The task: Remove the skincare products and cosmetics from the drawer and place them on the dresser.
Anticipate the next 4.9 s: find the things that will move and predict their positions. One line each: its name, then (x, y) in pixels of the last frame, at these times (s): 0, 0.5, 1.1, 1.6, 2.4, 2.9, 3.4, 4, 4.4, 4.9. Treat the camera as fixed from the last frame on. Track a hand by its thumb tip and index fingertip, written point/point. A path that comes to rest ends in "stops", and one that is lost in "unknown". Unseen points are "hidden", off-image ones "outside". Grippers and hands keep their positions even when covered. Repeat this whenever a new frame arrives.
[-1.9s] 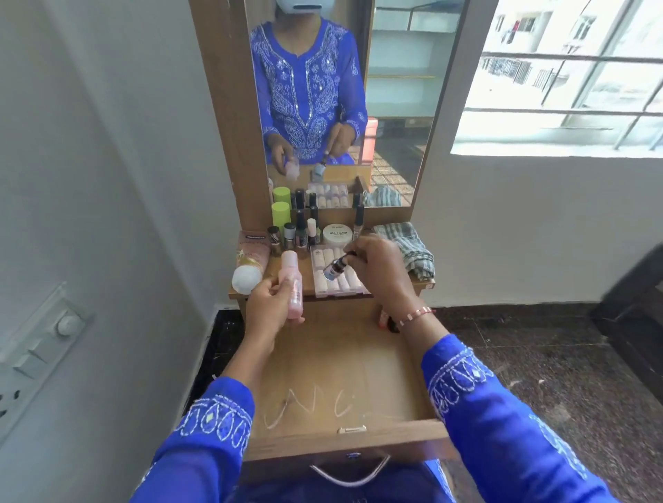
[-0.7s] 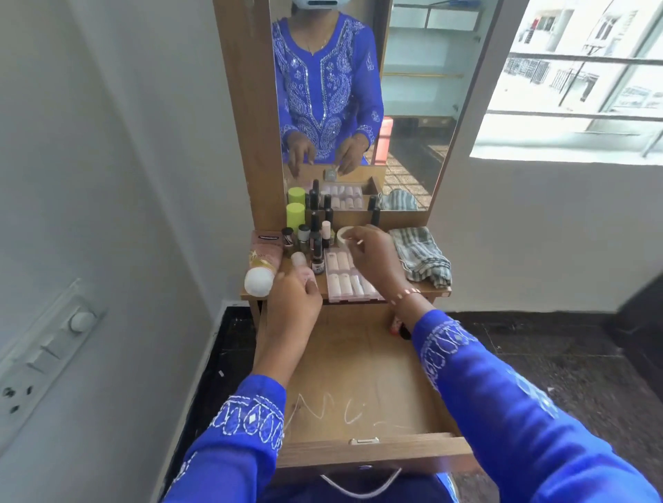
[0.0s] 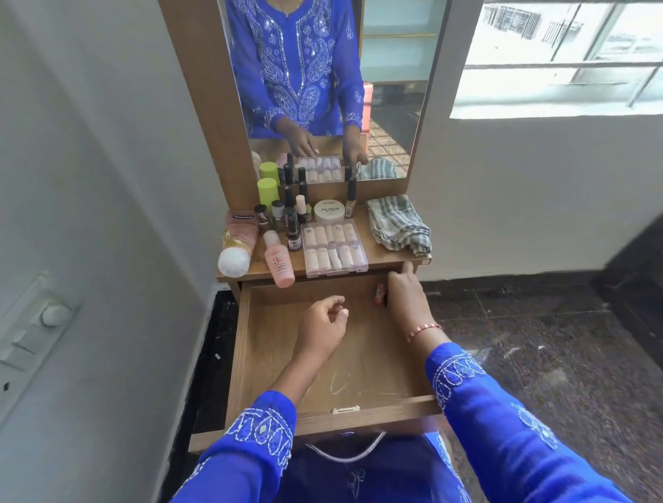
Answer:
thick black cosmetic stick: (376, 313) (368, 321) (341, 324) (326, 327) (316, 316) (316, 318) (331, 316) (337, 212) (346, 204) (348, 209)
lip balm with red cap: (380, 294) (380, 294) (380, 294) (373, 296) (362, 301) (340, 327) (350, 305) (362, 207) stops
left hand: (342, 309)/(343, 298) (339, 328)/(339, 330) (324, 323)/(324, 321) (319, 319)/(324, 326) (312, 310)/(330, 321) (317, 315)/(327, 319) (331, 315)/(338, 317) (340, 209)/(336, 216) (350, 204)/(343, 204) (352, 210)/(344, 208)
right hand: (386, 289)/(391, 290) (381, 320)/(376, 309) (358, 318)/(358, 318) (378, 288)/(375, 288) (368, 298)/(380, 305) (343, 334)/(338, 338) (351, 318)/(355, 322) (365, 205)/(377, 199) (375, 197)/(362, 194) (364, 184)/(366, 183)

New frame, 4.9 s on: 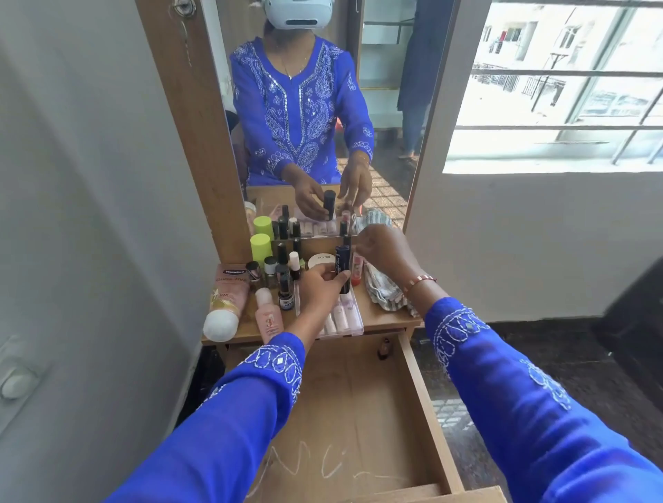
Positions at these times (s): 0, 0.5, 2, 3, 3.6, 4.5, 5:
thick black cosmetic stick: (343, 269) (357, 244) stops
small peach lip gloss with black cap: (384, 348) (384, 348) (384, 348) hidden (332, 393) (369, 294) (362, 301)
left hand: (346, 270)/(339, 266) (361, 254)/(352, 247) (338, 293)/(345, 285) (325, 389)/(337, 385) (318, 395)/(329, 398) (323, 328)/(331, 323) (326, 330)/(335, 323)
right hand: (358, 243)/(361, 241) (360, 226)/(359, 221) (381, 266)/(377, 265) (391, 345)/(384, 341) (344, 386)/(344, 381) (366, 294)/(377, 296) (386, 290)/(385, 283)

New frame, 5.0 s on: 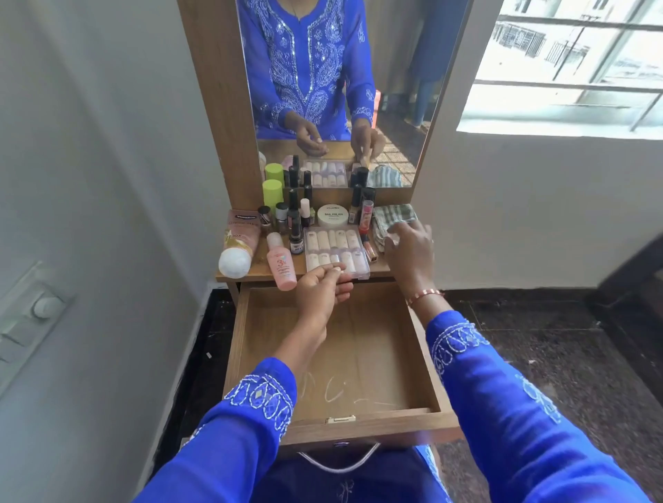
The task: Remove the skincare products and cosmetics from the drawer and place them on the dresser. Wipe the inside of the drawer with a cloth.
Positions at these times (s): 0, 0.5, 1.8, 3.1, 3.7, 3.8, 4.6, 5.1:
grey and white checked cloth: (395, 221) (402, 229) (351, 356) (330, 388) (255, 338) (255, 346) (279, 326) (355, 357)
left hand: (335, 270)/(344, 265) (338, 289)/(349, 285) (312, 330)/(331, 335) (234, 346)/(234, 326) (236, 348)/(234, 329) (235, 349)/(234, 328) (241, 350)/(234, 327) (241, 350)/(231, 327)
right hand: (393, 238)/(392, 232) (405, 246)/(407, 236) (358, 332)/(349, 325) (350, 401)/(346, 371) (270, 343)/(264, 321) (273, 364)/(264, 334) (289, 336)/(289, 310) (360, 352)/(371, 319)

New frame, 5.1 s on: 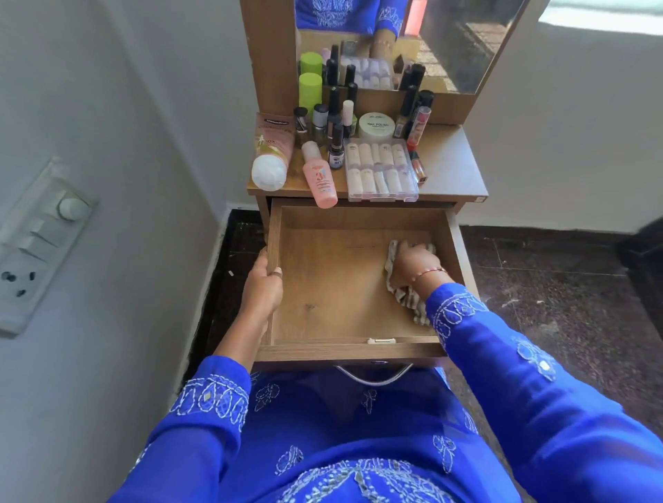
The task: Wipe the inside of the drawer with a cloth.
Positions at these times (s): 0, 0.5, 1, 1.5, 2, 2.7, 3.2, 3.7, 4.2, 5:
grey and white checked cloth: (402, 280) (301, 317) (309, 327) (421, 330) (445, 321) (417, 310) (416, 305) (403, 326) (314, 318) (308, 321)
left hand: (276, 266)/(264, 242) (278, 269)/(272, 244) (276, 268)/(261, 245) (282, 264)/(262, 235) (288, 268)/(270, 236) (290, 268)/(277, 234) (289, 270)/(279, 236) (274, 267)/(264, 246) stops
right hand: (393, 277)/(406, 246) (290, 305)/(290, 289) (293, 317)/(298, 321) (415, 323)/(424, 333) (391, 308)/(389, 305) (411, 268)/(409, 257) (408, 279)/(409, 266) (410, 326)/(408, 322) (302, 316)/(299, 312) (306, 323)/(291, 314)

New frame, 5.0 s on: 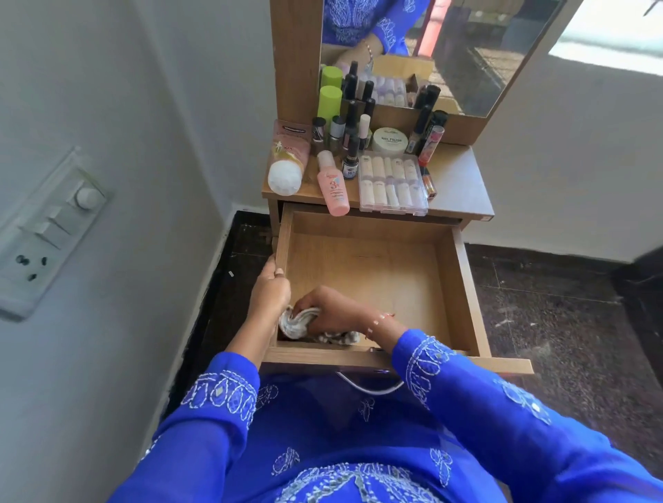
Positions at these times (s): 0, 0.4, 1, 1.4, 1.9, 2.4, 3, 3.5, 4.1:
grey and white checked cloth: (311, 326) (341, 253) (394, 235) (456, 255) (449, 322) (331, 330) (332, 334) (396, 328) (349, 304)
right hand: (310, 327)/(295, 317) (346, 265)/(343, 270) (370, 258)/(368, 259) (414, 249)/(416, 250) (431, 334)/(432, 336) (314, 325)/(306, 323) (316, 324)/(312, 328) (389, 317)/(370, 323) (352, 313)/(340, 281)

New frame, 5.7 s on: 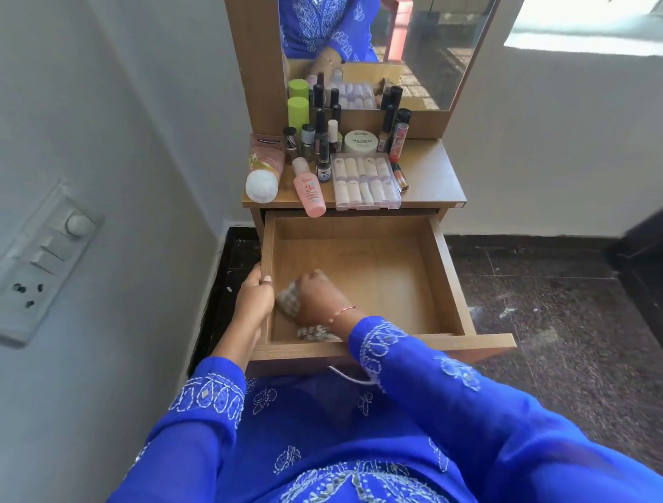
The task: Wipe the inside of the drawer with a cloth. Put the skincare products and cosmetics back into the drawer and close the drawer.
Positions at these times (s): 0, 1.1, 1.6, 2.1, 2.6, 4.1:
grey and white checked cloth: (300, 309) (353, 284) (331, 283) (340, 279) (427, 230) (432, 144)
left hand: (265, 274)/(260, 258) (295, 258)/(286, 235) (324, 270)/(321, 270) (337, 268)/(334, 263) (409, 227)/(414, 228) (412, 177)/(409, 167)
right hand: (295, 297)/(293, 302) (362, 275)/(344, 272) (346, 266)/(343, 267) (353, 263)/(356, 256) (434, 228)/(440, 223) (435, 174)/(430, 157)

